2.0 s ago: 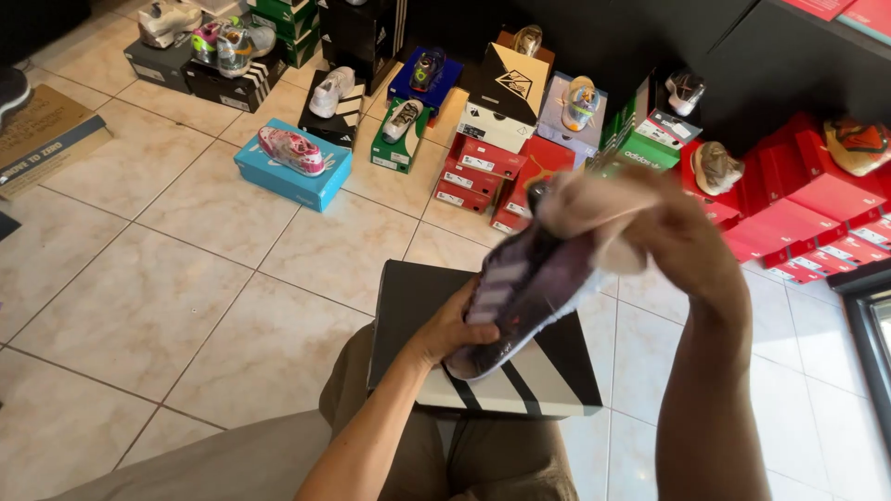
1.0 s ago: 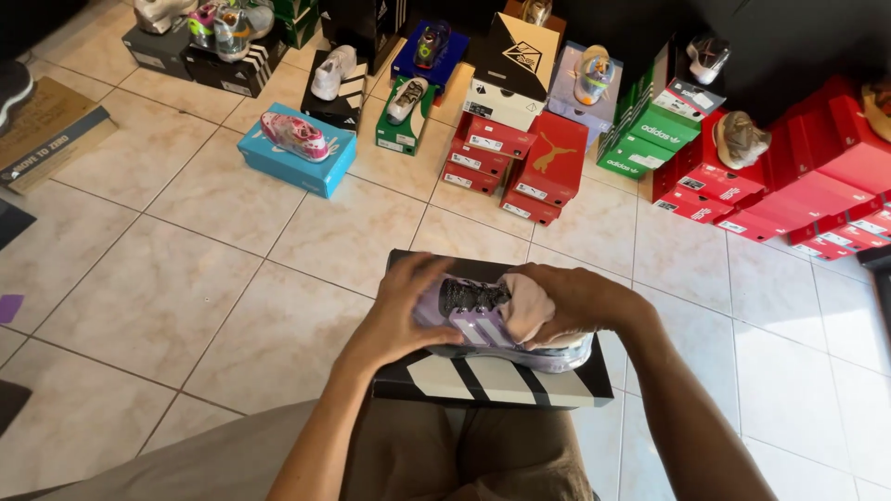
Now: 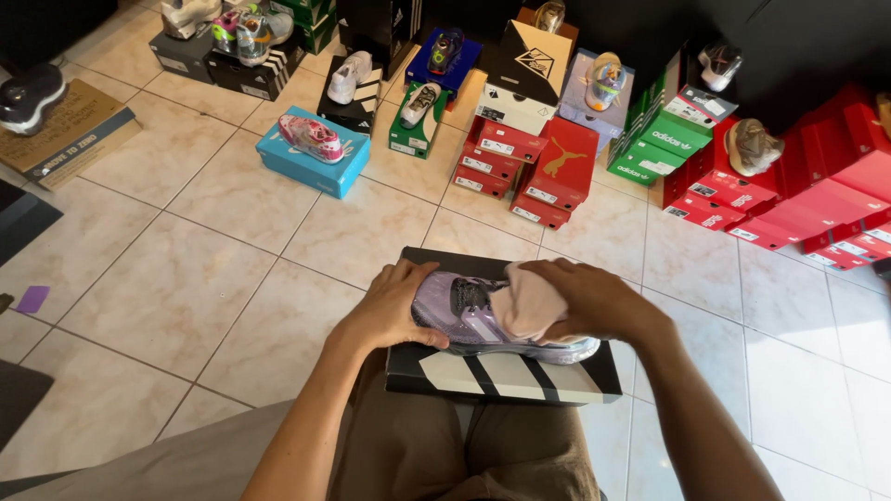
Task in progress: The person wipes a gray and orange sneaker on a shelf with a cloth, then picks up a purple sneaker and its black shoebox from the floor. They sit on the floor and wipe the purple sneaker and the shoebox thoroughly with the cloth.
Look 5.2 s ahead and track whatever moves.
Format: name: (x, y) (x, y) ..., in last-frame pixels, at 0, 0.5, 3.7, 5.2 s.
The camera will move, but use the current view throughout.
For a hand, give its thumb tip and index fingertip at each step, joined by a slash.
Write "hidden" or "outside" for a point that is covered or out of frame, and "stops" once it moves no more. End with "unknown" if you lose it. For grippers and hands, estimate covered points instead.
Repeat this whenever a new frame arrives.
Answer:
purple sneaker: (494, 317) (499, 292) hidden hidden
pale pink cloth: (529, 302) (600, 266) (552, 286) (541, 280)
black shoebox with white stripes: (498, 338) (498, 338) (498, 338) (509, 310)
left hand: (445, 353)/(434, 265) (480, 339)/(464, 259) (336, 494)/(278, 471) (425, 330)/(410, 286)
right hand: (544, 345)/(522, 269) (591, 297)/(606, 258) (505, 306)/(517, 266) (534, 278)/(551, 256)

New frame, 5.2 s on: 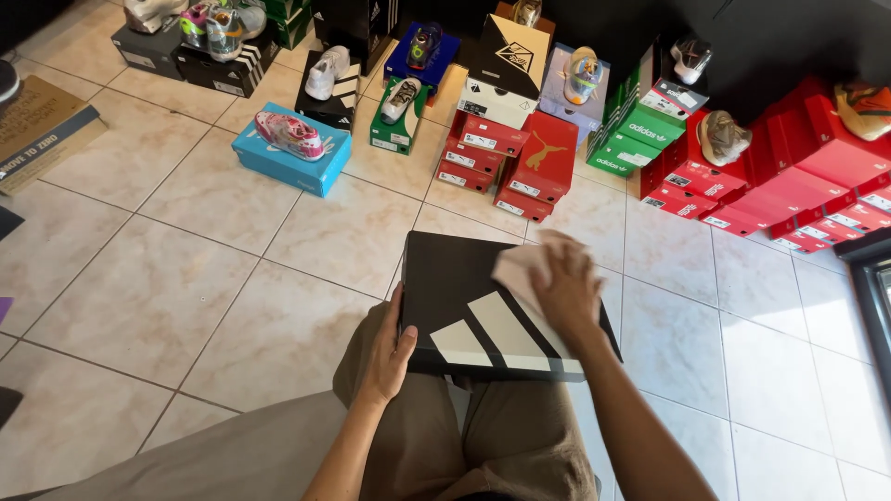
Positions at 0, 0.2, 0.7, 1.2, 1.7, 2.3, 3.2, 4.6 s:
pale pink cloth: (533, 276) (529, 271) (471, 283) (541, 279) (395, 285) (496, 273) (477, 270) (554, 279)
black shoebox with white stripes: (504, 306) (504, 308) (508, 311) (486, 317) (485, 312) stops
left hand: (418, 329)/(402, 284) (417, 328)/(401, 285) (421, 335)/(399, 289) (387, 318)/(378, 286) (380, 332)/(376, 309) (390, 310)/(382, 282) (391, 312)/(384, 283) (392, 382)/(397, 303)
right hand: (527, 273)/(543, 251) (516, 267)/(545, 247) (478, 287)/(473, 264) (534, 277)/(548, 259) (392, 300)/(388, 263) (487, 277)/(511, 253) (469, 279)/(491, 252) (560, 281)/(565, 256)

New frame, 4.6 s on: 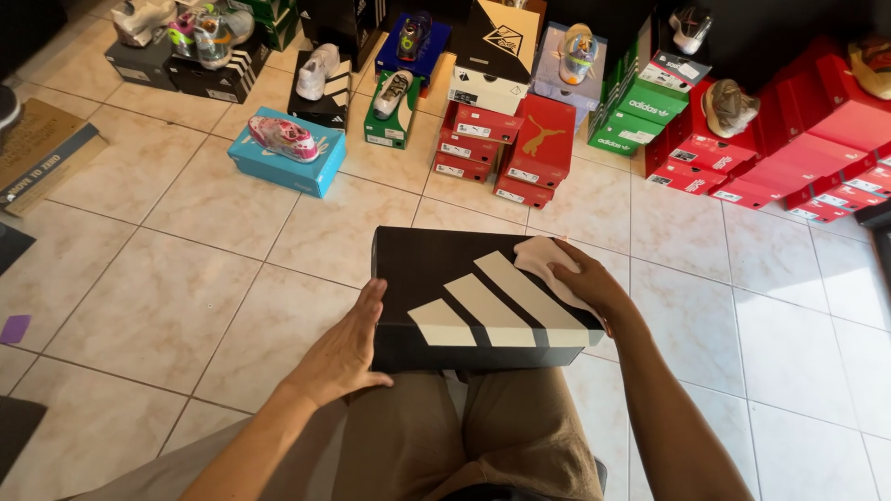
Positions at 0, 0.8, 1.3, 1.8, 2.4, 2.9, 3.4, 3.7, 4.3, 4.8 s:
pale pink cloth: (547, 266) (617, 284) (432, 338) (510, 321) (569, 316) (708, 308) (640, 218) (577, 249) (543, 215) (552, 248)
black shoebox with white stripes: (483, 301) (509, 339) (510, 331) (509, 333) (503, 324) (518, 325) (472, 247) (438, 258) (423, 222) (395, 175)
left hand: (388, 379)/(383, 301) (403, 393)/(389, 274) (418, 379)/(380, 268) (426, 379)/(383, 269) (436, 372)/(381, 245) (529, 381)/(559, 275) (475, 319)/(439, 208) (449, 337)/(390, 225) (370, 275)/(331, 210) (317, 234)/(352, 214)
right hand: (553, 268)/(558, 242) (622, 269)/(588, 238) (413, 319)/(404, 267) (489, 300)/(516, 248) (554, 296)/(554, 249) (687, 318)/(698, 306) (649, 229)/(648, 185) (589, 262)/(564, 182) (548, 231)/(536, 212) (527, 289)/(521, 268)

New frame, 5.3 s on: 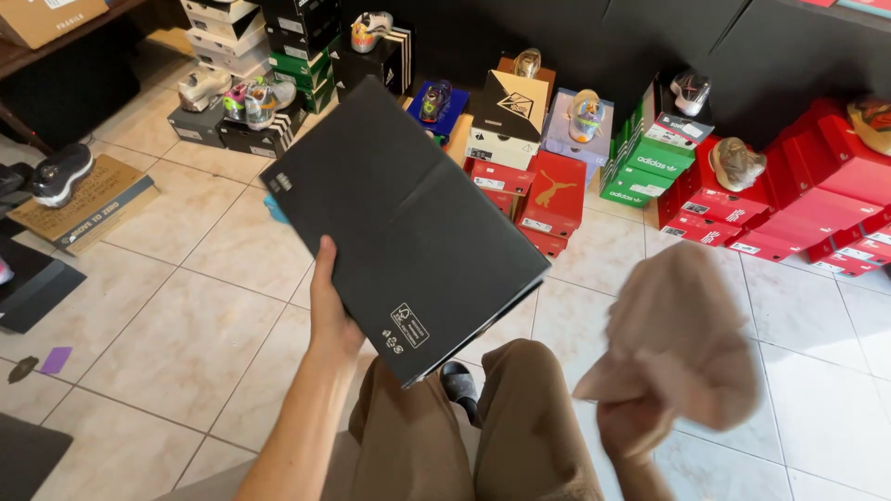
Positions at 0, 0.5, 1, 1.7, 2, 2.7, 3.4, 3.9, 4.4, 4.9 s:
pale pink cloth: (679, 334) (451, 403) (508, 314) (442, 346) (474, 319) (467, 316) (425, 409) (448, 316) (528, 296) (578, 345)
black shoebox with white stripes: (401, 230) (456, 309) (448, 371) (504, 377) (504, 373) (504, 371) (504, 366) (499, 378) (486, 386) (488, 386)
left hand: (325, 243)/(351, 240) (425, 266)/(426, 263) (390, 313)/(370, 302) (404, 317)/(401, 312) (402, 318)/(398, 308) (394, 323)/(400, 325) (402, 343)/(403, 332) (409, 334)/(397, 325) (405, 345)/(402, 336) (399, 349)/(405, 336)
right hand: (648, 362)/(631, 360) (447, 438)/(432, 364) (502, 316)/(519, 287) (444, 344)/(467, 309) (470, 316)/(483, 292) (461, 318)/(476, 292) (437, 433)/(414, 392) (439, 313)/(450, 299) (525, 304)/(534, 286) (577, 359)/(604, 342)

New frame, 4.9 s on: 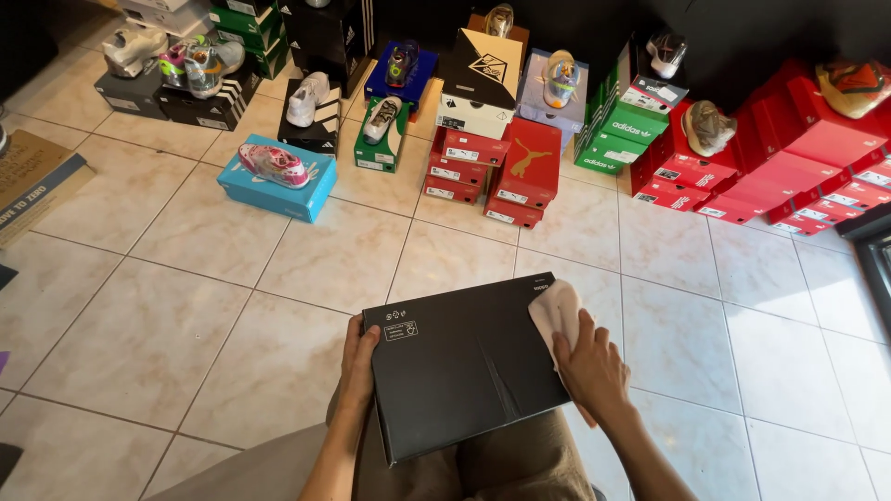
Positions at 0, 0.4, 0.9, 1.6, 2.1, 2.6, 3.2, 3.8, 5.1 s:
pale pink cloth: (558, 317) (425, 300) (398, 307) (448, 333) (559, 294) (416, 288) (510, 294) (544, 306) (550, 288)
black shoebox with white stripes: (468, 365) (486, 362) (490, 357) (505, 347) (480, 347) (498, 345) (490, 355) (477, 355) (491, 347)
left hand: (373, 333)/(379, 317) (367, 326)/(380, 316) (419, 342)/(376, 321) (404, 312)/(387, 288) (436, 320)/(388, 295) (441, 323)/(389, 300) (417, 317)/(388, 290) (447, 335)/(403, 300) (486, 413)/(472, 352)
right hand: (557, 333)/(584, 312) (415, 315)/(427, 278) (397, 338)/(387, 300) (420, 376)/(414, 322) (547, 303)/(565, 279) (410, 315)/(401, 279) (489, 310)/(501, 276) (532, 326)/(545, 296) (545, 291)/(561, 283)

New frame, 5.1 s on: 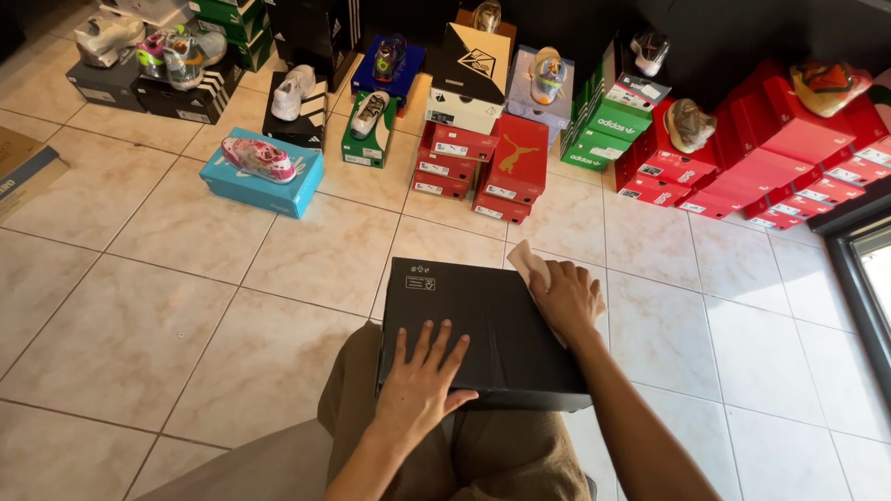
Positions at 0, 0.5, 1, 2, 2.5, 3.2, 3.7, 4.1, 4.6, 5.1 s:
pale pink cloth: (536, 274) (392, 285) (506, 305) (538, 281) (554, 310) (420, 258) (524, 263) (376, 345) (382, 308) (551, 274)
left hand: (477, 395)/(463, 336) (450, 379)/(432, 342) (409, 350)/(411, 326) (496, 363)/(484, 317) (494, 363)/(480, 313) (485, 376)/(479, 343) (484, 386)/(492, 345) (480, 393)/(495, 366) (482, 393)/(496, 366) (469, 342)/(459, 317)
right hand: (532, 277)/(547, 269) (397, 306)/(384, 273) (496, 330)/(508, 291) (534, 284)/(548, 264) (547, 334)/(568, 304) (408, 258)/(425, 249) (520, 270)/(534, 256) (377, 369)/(373, 353) (399, 324)/(377, 296) (538, 288)/(559, 267)

